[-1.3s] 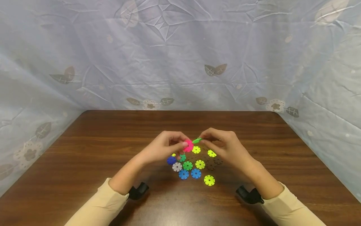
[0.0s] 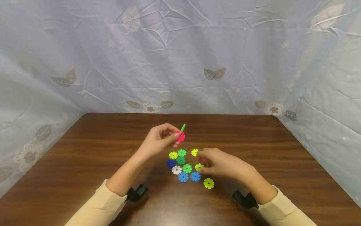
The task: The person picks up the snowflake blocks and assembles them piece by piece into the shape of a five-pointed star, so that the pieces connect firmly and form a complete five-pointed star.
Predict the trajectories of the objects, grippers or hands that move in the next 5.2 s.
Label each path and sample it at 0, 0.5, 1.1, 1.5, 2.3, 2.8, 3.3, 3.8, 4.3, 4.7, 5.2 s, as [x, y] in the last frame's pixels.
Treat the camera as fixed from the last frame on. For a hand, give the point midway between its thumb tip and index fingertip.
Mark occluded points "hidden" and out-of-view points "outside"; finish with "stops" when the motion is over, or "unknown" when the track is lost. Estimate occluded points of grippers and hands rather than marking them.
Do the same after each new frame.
pink snowflake disc: [180, 136] [182, 138] [185, 142] [186, 145] [178, 140] [151, 148] [150, 150] stops
bright green snowflake disc: [183, 129] [182, 129] [187, 134] [190, 136] [182, 131] [155, 142] [153, 144] stops
light blue snowflake disc: [195, 176] [197, 177] [196, 140] [194, 140] [186, 136] [158, 146] [156, 147] stops
left hand: [179, 135] [179, 137] [183, 140] [186, 142] [177, 137] [151, 146] [149, 147] [176, 163] [183, 178] stops
right hand: [197, 167] [195, 178] [198, 142] [197, 141] [198, 137] [206, 149] [209, 155] [213, 160] [214, 163] stops

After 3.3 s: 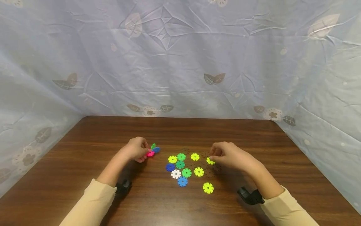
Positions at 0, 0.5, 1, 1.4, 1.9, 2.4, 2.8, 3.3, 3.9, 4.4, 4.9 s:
light blue snowflake disc: [182, 181] [182, 181] [183, 181] [184, 181] [184, 181] [188, 174] [191, 153] [190, 150] [190, 145] [185, 142] [186, 143]
brown snowflake disc: [217, 169] [217, 169] [217, 167] [218, 168] [216, 166] [206, 154] [198, 146] [197, 145] [195, 138] [189, 134] [190, 136]
left hand: [149, 151] [176, 167] [182, 182] [182, 182] [183, 182] [187, 172] [190, 154] [190, 146] [189, 141] [182, 140] [183, 142]
right hand: [209, 158] [213, 164] [214, 167] [215, 168] [213, 168] [204, 156] [199, 147] [199, 145] [200, 140] [209, 160] [209, 158]

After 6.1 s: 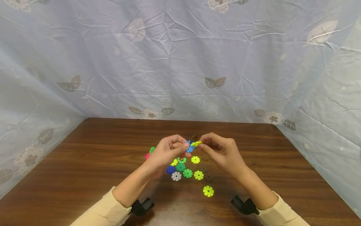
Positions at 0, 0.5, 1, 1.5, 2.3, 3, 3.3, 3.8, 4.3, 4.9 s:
light blue snowflake disc: [190, 147] [163, 145] [152, 161] [152, 165] [150, 165] [150, 165] [150, 165] [150, 165] hidden hidden
brown snowflake disc: [194, 139] [169, 141] [159, 158] [158, 158] hidden hidden hidden hidden hidden hidden
yellow snowflake disc: [196, 144] [170, 146] [159, 162] [158, 162] hidden hidden [156, 166] hidden hidden hidden
white snowflake disc: [176, 176] [176, 176] [176, 176] [176, 176] [177, 174] [176, 179] [179, 183] [189, 164] [187, 152] [186, 153]
brown snowflake disc: [209, 178] [209, 178] [209, 178] [209, 178] [209, 176] [207, 180] [209, 181] [199, 159] [193, 148] [192, 148]
left hand: [187, 146] [161, 144] [151, 159] [150, 161] [176, 174] [176, 179] [179, 181] [189, 162] [186, 151] [186, 152]
right hand: [199, 146] [201, 138] [205, 137] [205, 137] [207, 175] [205, 180] [208, 180] [199, 159] [195, 148] [194, 150]

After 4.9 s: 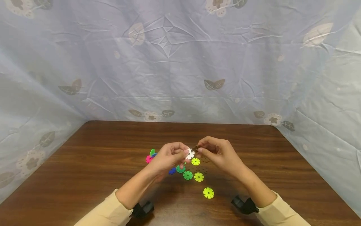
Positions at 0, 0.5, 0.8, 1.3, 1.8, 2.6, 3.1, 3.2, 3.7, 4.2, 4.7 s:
white snowflake disc: [190, 154] [187, 150] [186, 149] [187, 150] [186, 149] [187, 149] [188, 147] [187, 148] [163, 164] [154, 174] [152, 176]
brown snowflake disc: [196, 148] [192, 144] [189, 141] [190, 142] [190, 141] [191, 141] [191, 138] [191, 139] [170, 161] [162, 171] [160, 172]
yellow snowflake disc: [199, 177] [199, 177] [199, 177] [200, 177] [196, 144] [194, 145] [194, 144] [194, 144] [171, 166] [161, 176] [161, 179]
left hand: [189, 153] [185, 151] [185, 151] [186, 151] [184, 149] [186, 149] [186, 147] [186, 148] [164, 161] [155, 171] [156, 164]
right hand: [197, 150] [198, 156] [198, 176] [199, 173] [198, 145] [197, 146] [197, 148] [195, 148] [200, 142] [199, 146] [204, 153]

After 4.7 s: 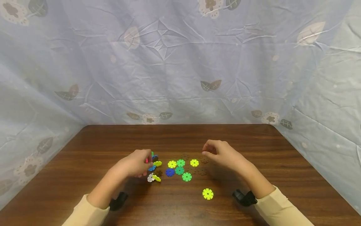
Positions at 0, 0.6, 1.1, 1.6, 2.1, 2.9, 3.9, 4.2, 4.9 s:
green snowflake disc: [187, 177] [189, 177] [187, 178] [189, 154] [188, 145] [188, 144] [184, 142] [182, 141] [186, 144]
brown snowflake disc: [204, 161] [205, 161] [208, 161] [199, 144] [195, 141] [193, 139] [188, 135] [186, 133] [189, 136]
brown snowflake disc: [202, 172] [202, 172] [202, 172] [202, 172] [202, 172] [202, 172] [203, 171] [204, 160] [193, 140]
left hand: [154, 165] [187, 177] [186, 178] [189, 153] [187, 143] [187, 142] [184, 144] [183, 144] [185, 146]
right hand: [202, 153] [202, 163] [205, 164] [199, 144] [198, 141] [194, 142] [202, 173] [200, 162] [196, 140]

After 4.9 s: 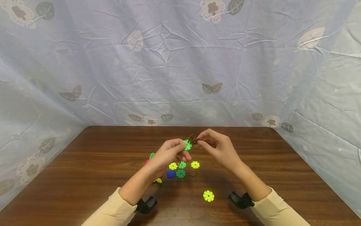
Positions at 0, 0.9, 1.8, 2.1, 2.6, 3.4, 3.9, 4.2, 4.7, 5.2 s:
green snowflake disc: [187, 145] [187, 145] [182, 152] [163, 176] [159, 188] hidden hidden hidden hidden hidden
brown snowflake disc: [191, 137] [191, 137] [185, 144] [167, 171] hidden hidden hidden hidden hidden hidden
brown snowflake disc: [195, 141] [194, 142] [189, 149] [169, 176] hidden hidden hidden hidden hidden hidden
left hand: [187, 147] [185, 146] [184, 154] [164, 179] [157, 188] [178, 174] [178, 177] [180, 177] [181, 178] [183, 174]
right hand: [197, 142] [195, 144] [190, 150] [195, 159] [205, 185] [206, 194] stops

